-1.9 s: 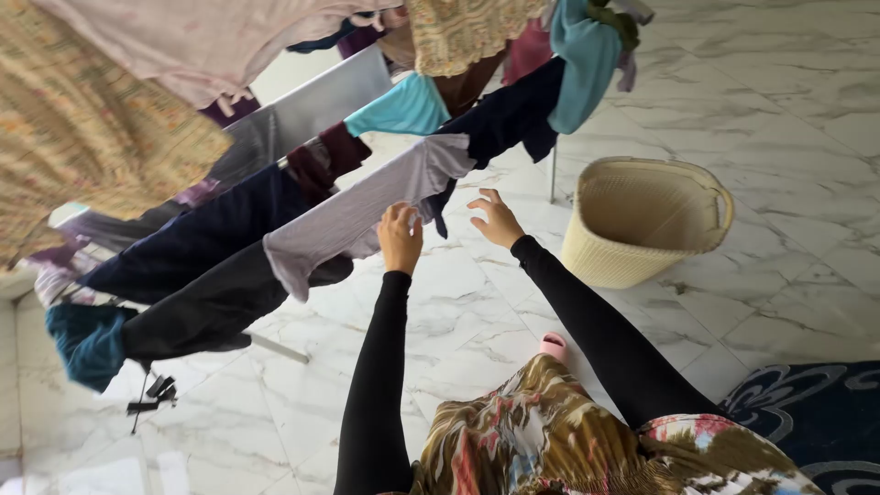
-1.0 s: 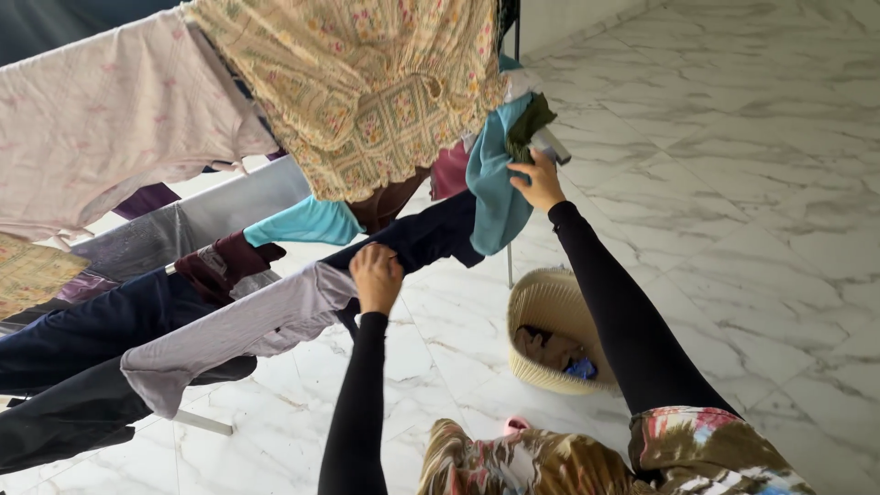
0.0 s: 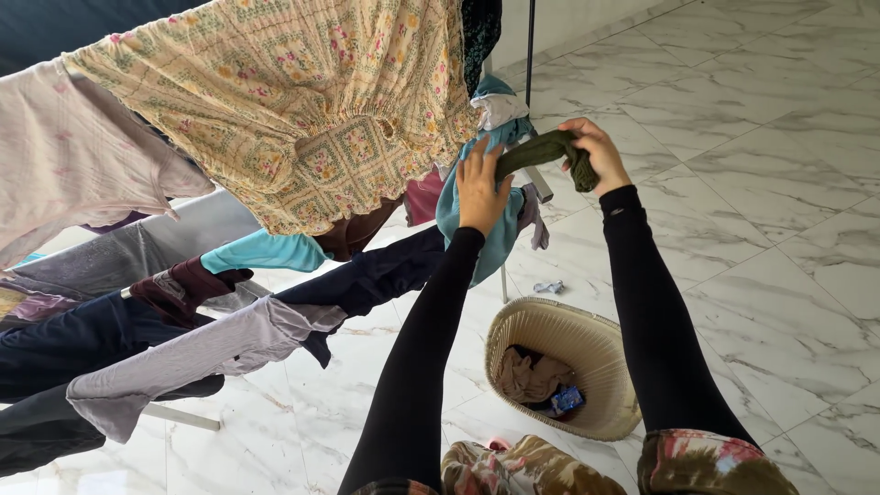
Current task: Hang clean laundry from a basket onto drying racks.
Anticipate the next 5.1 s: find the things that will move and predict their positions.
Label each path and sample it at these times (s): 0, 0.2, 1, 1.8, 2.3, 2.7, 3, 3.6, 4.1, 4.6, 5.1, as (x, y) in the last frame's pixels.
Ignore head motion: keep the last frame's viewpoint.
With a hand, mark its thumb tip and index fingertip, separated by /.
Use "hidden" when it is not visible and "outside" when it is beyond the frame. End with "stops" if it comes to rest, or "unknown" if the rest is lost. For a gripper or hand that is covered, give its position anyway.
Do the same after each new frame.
olive green sock: (550, 150) (541, 151) (539, 180) (506, 177) stops
white patterned garment: (500, 109) (500, 109) (500, 109) (492, 114) (506, 76) (528, 101) (498, 209) (355, 278) (294, 327) (245, 297) (203, 400)
left hand: (509, 178)/(496, 147) (502, 205)/(489, 178) (492, 237)/(478, 196) (489, 243)/(476, 200) (489, 243)/(474, 200) (490, 243)/(467, 200) (482, 252)/(482, 215) (277, 273)/(300, 273) (126, 344)/(133, 332) outside (88, 382)/(122, 367)
right hand: (575, 142)/(562, 127) (575, 144)/(552, 135) (507, 178)/(513, 168) (493, 129)/(497, 90) (540, 59)/(536, 61) (581, 46)/(571, 49) (510, 137)/(497, 134) (387, 271)/(394, 271) (329, 300)/(314, 296) (362, 215)/(363, 207) (134, 402)/(140, 364)

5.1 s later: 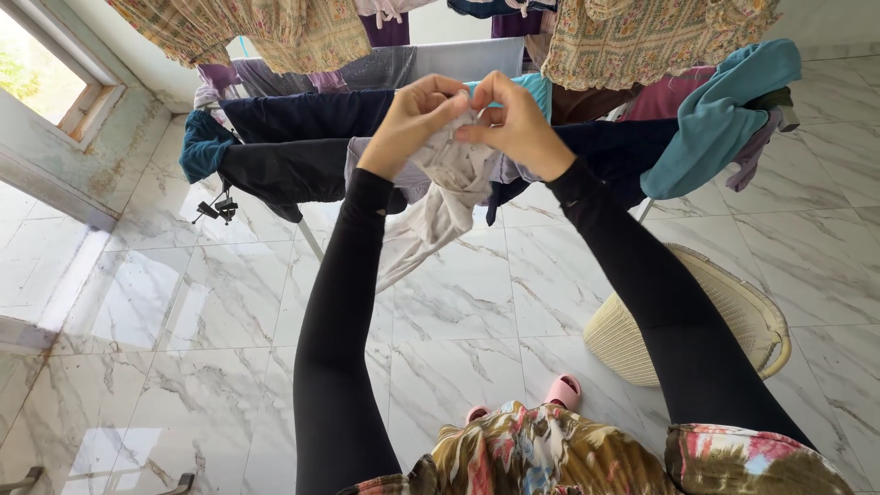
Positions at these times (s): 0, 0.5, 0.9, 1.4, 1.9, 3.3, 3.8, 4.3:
white patterned garment: (443, 186) (479, 169) (486, 136) (508, 126) (647, 73) (731, 38) outside outside
left hand: (458, 94)/(465, 103) (379, 126)/(363, 116) (382, 94)/(369, 102) (357, 60)/(368, 51) outside outside outside outside
right hand: (458, 134)/(477, 106) (603, 55)/(564, 58) (614, 53)/(616, 41) (650, 58)/(655, 59) outside outside unknown

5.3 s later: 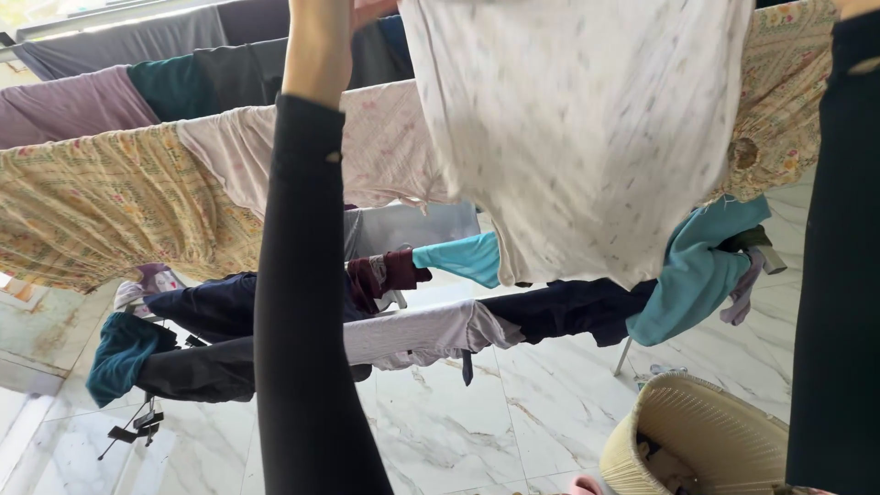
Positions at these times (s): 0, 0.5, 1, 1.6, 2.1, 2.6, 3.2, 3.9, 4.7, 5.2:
white patterned garment: (577, 131) (511, 73) (557, 129) (479, 464) stops
teal pants: (694, 271) (694, 271) (694, 271) (694, 271) (697, 270) (720, 261) (730, 265) (593, 392) outside outside
right hand: (803, 8)/(777, 21) outside (630, 41)/(627, 38) (778, 247)/(774, 248) (732, 262)/(732, 245) (716, 264)/(718, 246) (681, 263)/(693, 240) (651, 335)/(641, 312) outside (685, 457)/(671, 458)

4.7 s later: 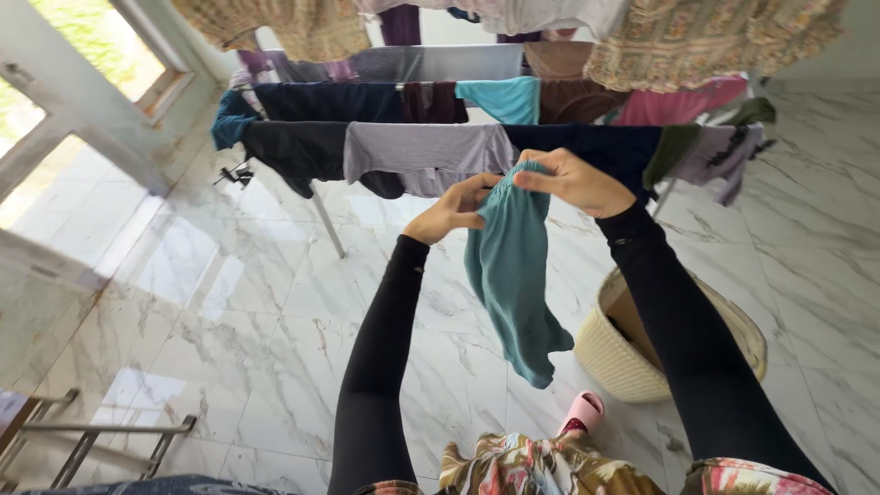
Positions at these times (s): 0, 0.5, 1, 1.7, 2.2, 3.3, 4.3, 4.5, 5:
teal pants: (514, 268) (587, 217) (565, 222) (596, 264) (566, 248) (576, 262) (580, 265) (587, 259) (591, 251)
left hand: (483, 222)/(507, 190) (519, 180)/(508, 188) (590, 156)/(554, 158) (590, 168)/(603, 175) (567, 220)/(576, 190) (576, 227)/(567, 209) (575, 210)/(578, 204) (578, 242)/(580, 204) (570, 198)/(581, 192)
right hand: (522, 174)/(515, 190) (692, 110)/(681, 128) (614, 156)/(605, 161) (644, 170)/(664, 166) (591, 214)/(592, 196) (603, 209)/(594, 197) (587, 228)/(588, 218) (628, 202)/(609, 200) (603, 222)/(603, 206)

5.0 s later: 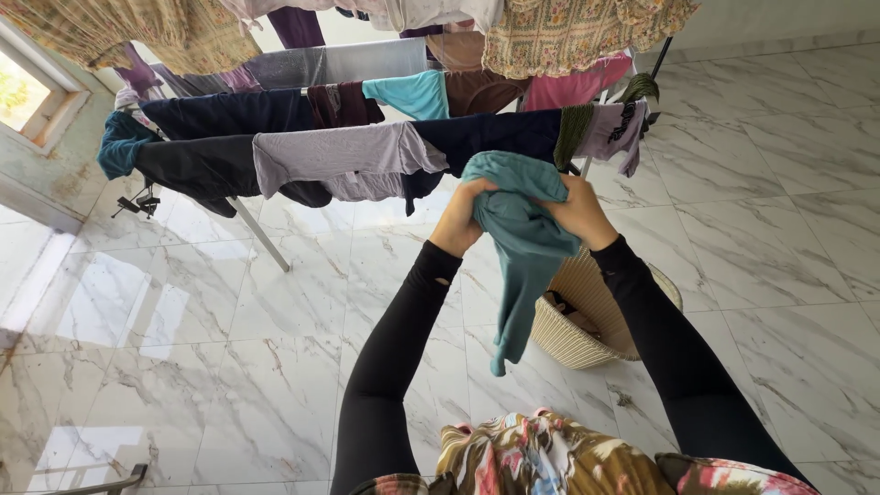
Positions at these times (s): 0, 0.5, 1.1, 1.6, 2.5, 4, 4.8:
teal pants: (523, 234) (540, 220) (492, 223) (520, 181) (476, 208) (504, 99) outside
left hand: (497, 186)/(506, 179) (505, 206)/(516, 207) (479, 188)/(506, 183) (343, 167)/(353, 166) (453, 155)/(433, 125) (472, 195)/(477, 175) outside
right hand: (531, 204)/(531, 189) (582, 161)/(561, 151) (555, 167)/(541, 170) (792, 33)/(787, 42) (468, 144)/(462, 138) outside outside

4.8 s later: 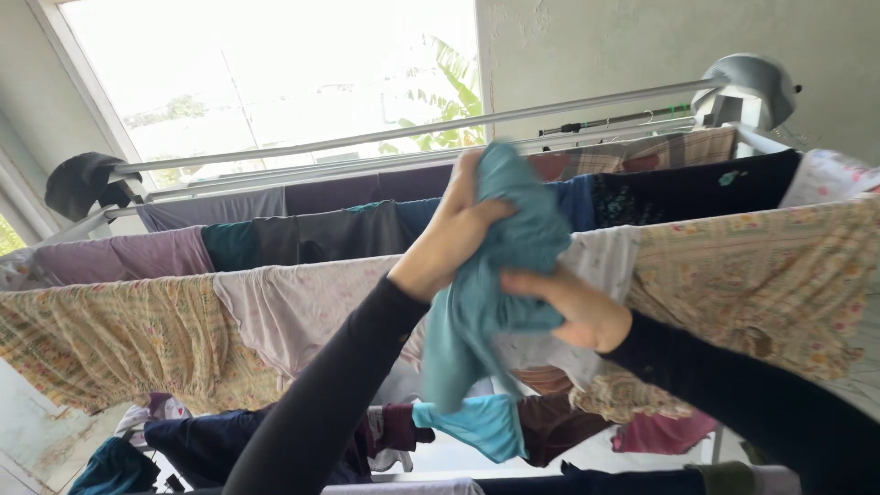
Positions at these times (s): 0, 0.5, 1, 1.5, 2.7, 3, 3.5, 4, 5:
teal pants: (495, 268) (529, 62) (527, 72) (512, 135) (496, 128) (479, 136) (479, 131) (487, 137) (468, 124)
left hand: (509, 206)/(503, 153) (505, 77)/(497, 2) (496, 86)/(476, 49) (515, 157)/(511, 157) (478, 122)/(454, 66) (466, 104)/(457, 88) (412, 89)/(414, 84) (423, 97)/(421, 90) (405, 86)/(398, 107)
right hand: (505, 289)/(487, 263) (523, 49)/(537, 15) (536, 49)/(541, 42) (509, 135)/(516, 120) (494, 99)/(489, 77) (490, 123)/(491, 104) (529, 78)/(533, 66) (536, 61)/(538, 51) (551, 60)/(556, 73)

